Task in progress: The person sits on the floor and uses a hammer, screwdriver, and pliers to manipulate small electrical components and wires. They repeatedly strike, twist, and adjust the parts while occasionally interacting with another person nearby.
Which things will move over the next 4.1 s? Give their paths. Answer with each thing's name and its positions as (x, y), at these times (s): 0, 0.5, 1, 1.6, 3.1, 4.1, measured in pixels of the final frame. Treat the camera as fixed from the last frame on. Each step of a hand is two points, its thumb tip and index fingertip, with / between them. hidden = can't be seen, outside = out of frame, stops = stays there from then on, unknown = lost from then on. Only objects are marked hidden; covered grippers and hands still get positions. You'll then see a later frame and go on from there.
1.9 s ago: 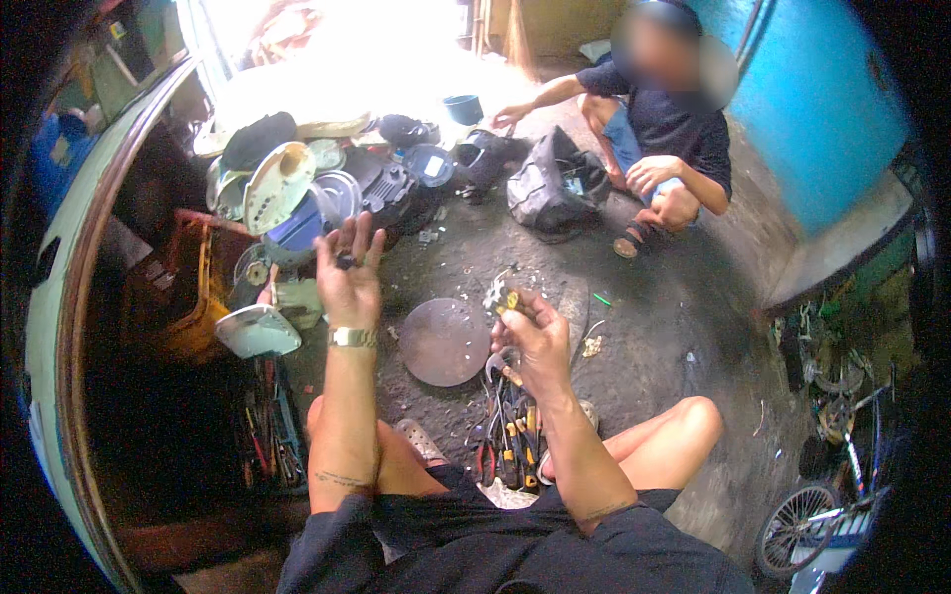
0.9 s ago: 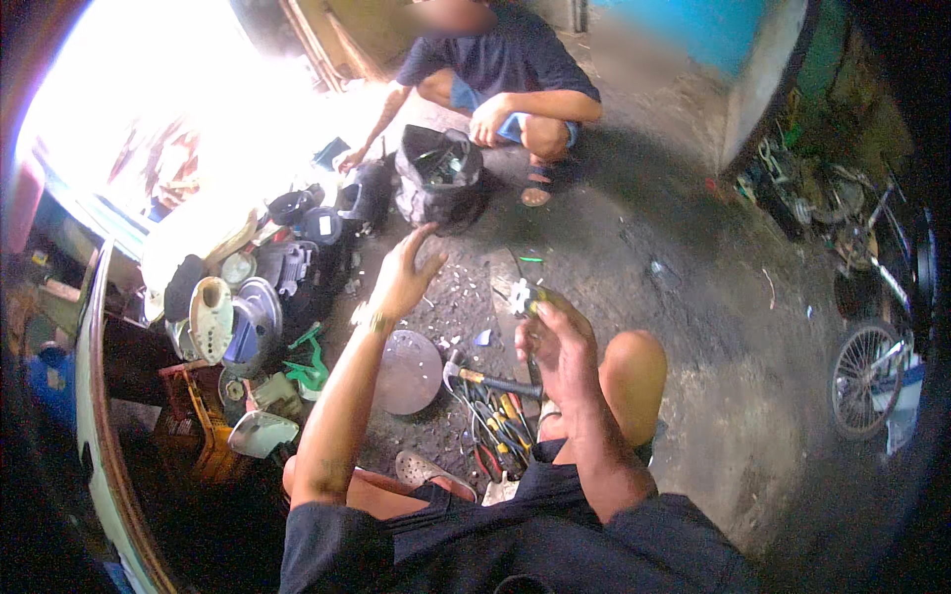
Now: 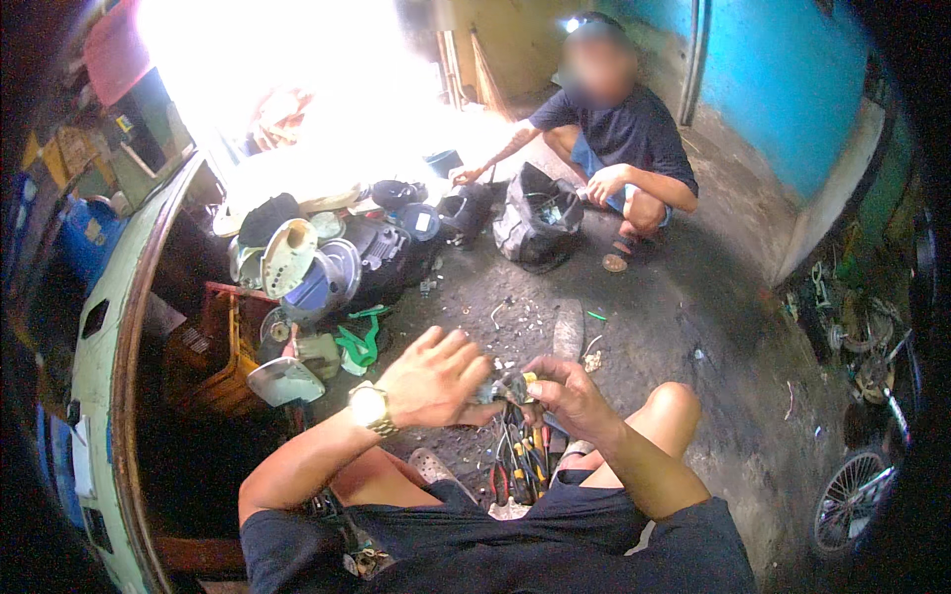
small yellow-taped transformer: (526, 385) (590, 362) (613, 342) (516, 399) (518, 468) (407, 385)
left hand: (494, 409)/(481, 369) (481, 164)/(426, 139) (486, 372)/(480, 354) (511, 423)/(500, 397) (518, 482)/(512, 473) (400, 392)/(405, 381)
right hand: (533, 382)/(522, 380) (591, 371)/(585, 356) (610, 352)/(610, 334) (518, 409)/(520, 389) (530, 479)/(525, 470) (562, 219)/(573, 195)

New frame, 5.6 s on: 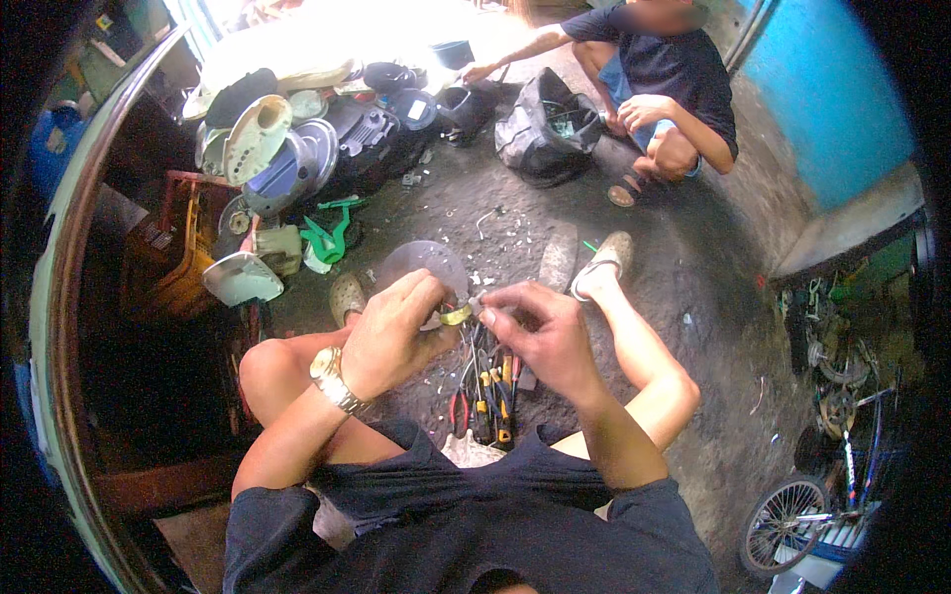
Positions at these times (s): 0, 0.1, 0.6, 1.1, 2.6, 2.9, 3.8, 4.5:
small yellow-taped transformer: (456, 315) (458, 308) (460, 303) (463, 298) (335, 255) (362, 240) (375, 264) (341, 264)
left hand: (450, 331)/(445, 301) (451, 326)/(447, 300) (455, 324)/(451, 308) (461, 320)/(462, 277) (326, 264)/(338, 259) (348, 246)/(368, 234) (358, 267)/(374, 253) (316, 245)/(357, 249)
right hand: (488, 319)/(491, 299) (482, 330)/(487, 308) (482, 320)/(484, 308) (487, 318)/(490, 302) (492, 415)/(494, 422) (491, 377)/(494, 371) (463, 382)/(465, 381) (488, 403)/(480, 384)

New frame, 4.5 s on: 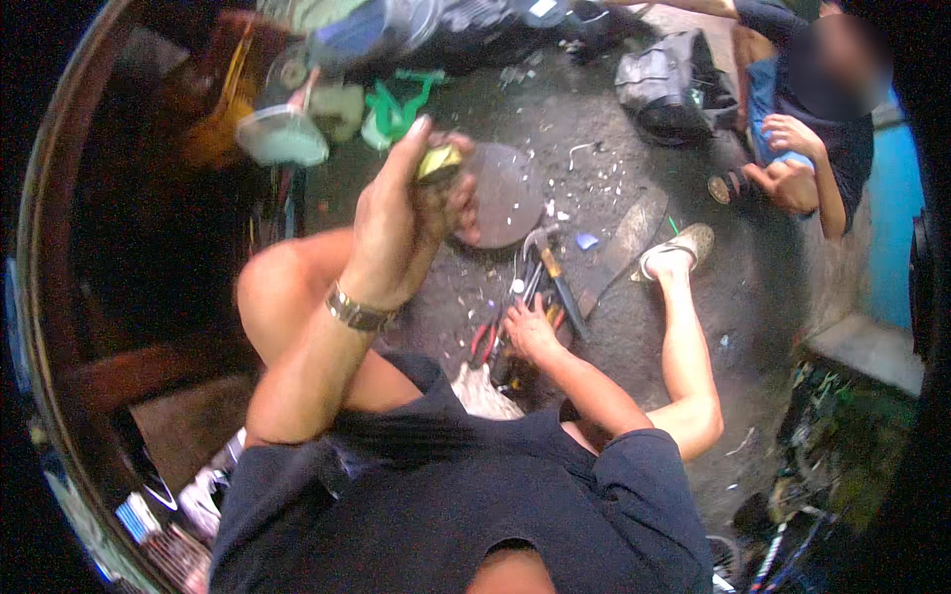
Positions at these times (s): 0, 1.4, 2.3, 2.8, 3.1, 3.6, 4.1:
small yellow-taped transformer: (438, 162) (496, 180) (508, 207) (510, 203) (486, 179) (509, 165) (530, 153)
thin metal screwdriver: hidden (562, 281) (550, 270) (542, 255) (505, 233) (548, 211) (583, 194)
left hand: (411, 125)/(466, 148) (484, 125)/(519, 173) (497, 143)/(521, 194) (492, 137)/(521, 192) (441, 134)/(502, 172) (461, 153)/(490, 168) (488, 110)/(544, 152)
right hand: (513, 342)/(512, 319) (583, 333)/(583, 285) (589, 320)/(573, 275) (575, 308)/(564, 262) (527, 291)/(526, 246) (530, 293)/(523, 251) (595, 229)/(583, 201)

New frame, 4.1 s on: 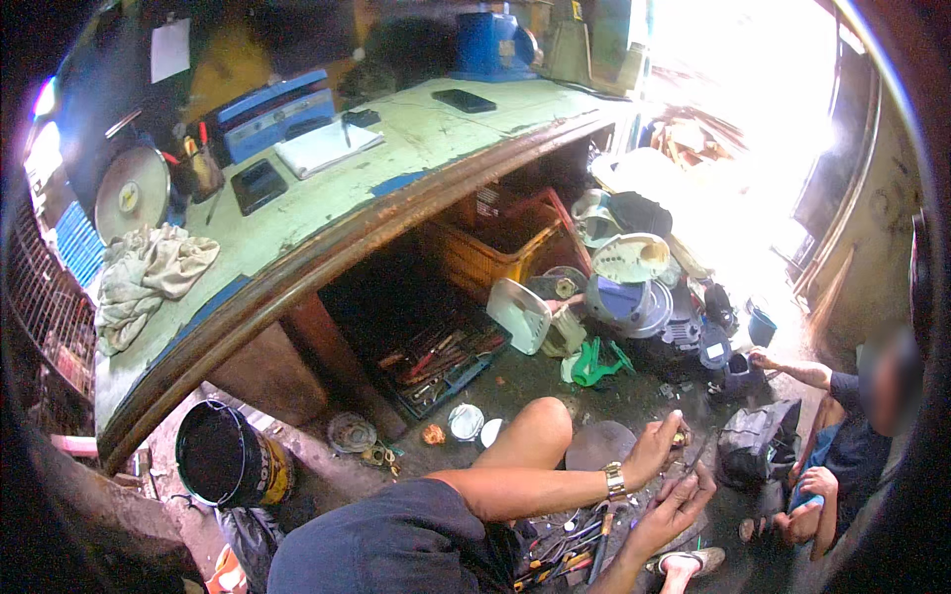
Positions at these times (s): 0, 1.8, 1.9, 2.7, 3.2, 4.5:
small yellow-taped transformer: (679, 438) (691, 467) (693, 455) (699, 446) (659, 385) (652, 368)
thin metal screwdriver: (692, 463) (707, 473) (716, 464) hidden hidden hidden
left hand: (678, 411)/(683, 441) (710, 425)/(705, 439) (721, 417)/(714, 435) (686, 452)/(702, 440) (651, 393)/(659, 388) (648, 382)/(653, 372)
right hand: (690, 479)/(689, 468) (705, 475)/(707, 472) (715, 469)/(717, 466) (750, 502)/(757, 496) outside outside

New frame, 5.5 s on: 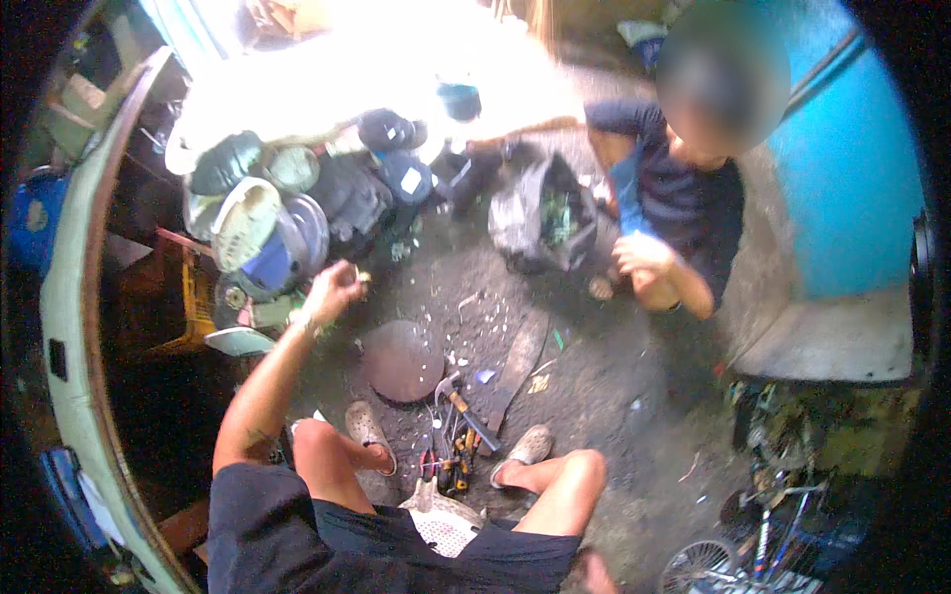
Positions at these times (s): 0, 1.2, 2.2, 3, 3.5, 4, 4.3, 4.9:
small yellow-taped transformer: (361, 278) (342, 529) (441, 461) (427, 502) (353, 454) (264, 481) (267, 494) (347, 399)
left hand: (363, 290)/(355, 287) (352, 535)/(342, 530) (446, 470)/(442, 459) (433, 510)/(423, 501) (352, 468)/(341, 452) (280, 487)/(269, 481) (290, 504)/(280, 495) (360, 569)/(355, 546)
right hand: (549, 510)/(549, 500) outside (496, 511)/(501, 511) (558, 546)/(556, 547) outside (606, 507)/(609, 504) (526, 493)/(521, 490) (433, 591)/(435, 582)

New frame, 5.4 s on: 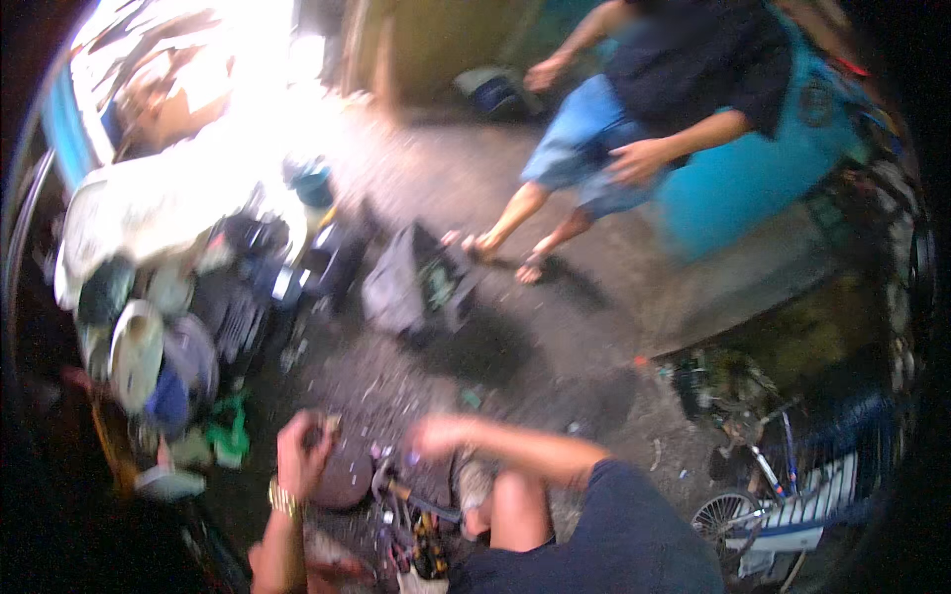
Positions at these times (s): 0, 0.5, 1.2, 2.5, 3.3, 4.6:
small yellow-taped transformer: (327, 426) (370, 479) (370, 521) (394, 549) (391, 540) hidden
left hand: (340, 435)/(332, 429) (360, 487)/(349, 481) (371, 516)/(363, 508) (408, 557)/(402, 549) (397, 538)/(390, 528) (388, 532)/(380, 523)
right hand: (430, 457)/(424, 452) (370, 491)/(374, 469) (392, 529)/(390, 520) (448, 460)/(445, 468) (402, 542)/(404, 532) (396, 519)/(405, 511)

